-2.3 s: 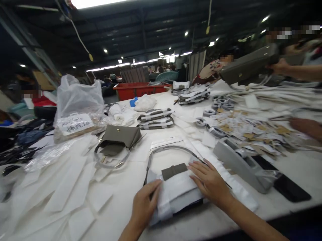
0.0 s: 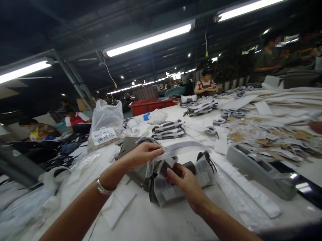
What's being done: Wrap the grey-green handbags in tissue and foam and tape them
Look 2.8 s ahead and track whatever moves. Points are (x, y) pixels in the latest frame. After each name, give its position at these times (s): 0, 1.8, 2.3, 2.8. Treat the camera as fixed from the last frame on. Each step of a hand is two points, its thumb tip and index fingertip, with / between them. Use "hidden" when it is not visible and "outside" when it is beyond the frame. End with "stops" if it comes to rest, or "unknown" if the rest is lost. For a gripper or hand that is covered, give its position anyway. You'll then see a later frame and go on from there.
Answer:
tissue-wrapped grey-green handbag: (182, 182) hidden hidden (190, 170)
coiled wrapped shoulder strap: (166, 166) hidden hidden (178, 158)
right hand: (168, 169)/(165, 167) (243, 162)/(237, 162) (274, 152)/(279, 154) (269, 171)/(264, 174)

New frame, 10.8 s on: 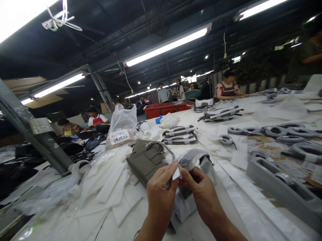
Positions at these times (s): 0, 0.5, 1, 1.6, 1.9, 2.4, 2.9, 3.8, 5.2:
tissue-wrapped grey-green handbag: (184, 199) (202, 171) (199, 170) (190, 189) (191, 186) (190, 184) (188, 185) (184, 193) (186, 190)
coiled wrapped shoulder strap: (179, 177) hidden hidden (175, 175) (176, 171) (175, 171) (175, 171) (181, 177) (180, 174)
left hand: (174, 174)/(178, 163) (176, 173)/(176, 159) (193, 186)/(178, 160) (182, 173)/(178, 167) (183, 171)/(177, 165) (180, 171)/(174, 164) (182, 170)/(177, 165) (186, 180)/(184, 173) (183, 174)/(182, 168)
right hand: (181, 171)/(180, 175) (178, 170)/(180, 175) (181, 174)/(181, 173) (223, 174)/(220, 169) (309, 188)/(312, 194) outside outside/(319, 223) (188, 178)/(190, 188) (194, 172)/(185, 170)

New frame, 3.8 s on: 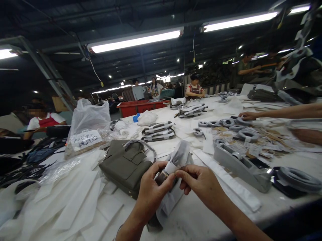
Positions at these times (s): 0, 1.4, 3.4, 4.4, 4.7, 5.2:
tissue-wrapped grey-green handbag: (172, 187) (173, 186) (190, 169) (171, 175) stops
coiled wrapped shoulder strap: (168, 172) (167, 169) hidden (165, 165) stops
brown hang tag with string: hidden hidden (236, 121) (199, 181) (204, 192) (197, 193)
left hand: (173, 174)/(170, 167) (170, 168)/(168, 163) (196, 166)/(193, 160) (194, 168)/(193, 165) stops
right hand: (175, 171)/(177, 181) (181, 164)/(172, 164) (235, 120)/(234, 123) (210, 178)/(199, 177) (211, 179)/(202, 168) (201, 191)/(196, 169)

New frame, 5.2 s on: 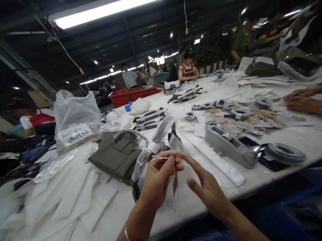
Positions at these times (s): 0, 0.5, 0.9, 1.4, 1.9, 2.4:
brown hang tag with string: (175, 182) (185, 218) (171, 205) (157, 193) (149, 186) (132, 178)
left hand: (174, 158)/(176, 155) (144, 193)/(148, 182) (130, 171)/(134, 167) (140, 171)/(141, 173) (113, 175)/(118, 182) (119, 187)/(132, 176)
right hand: (183, 177)/(181, 156) (169, 191)/(169, 196) (153, 174)/(153, 175) (145, 171)/(146, 166) (153, 189)/(151, 186) (136, 179)/(132, 160)

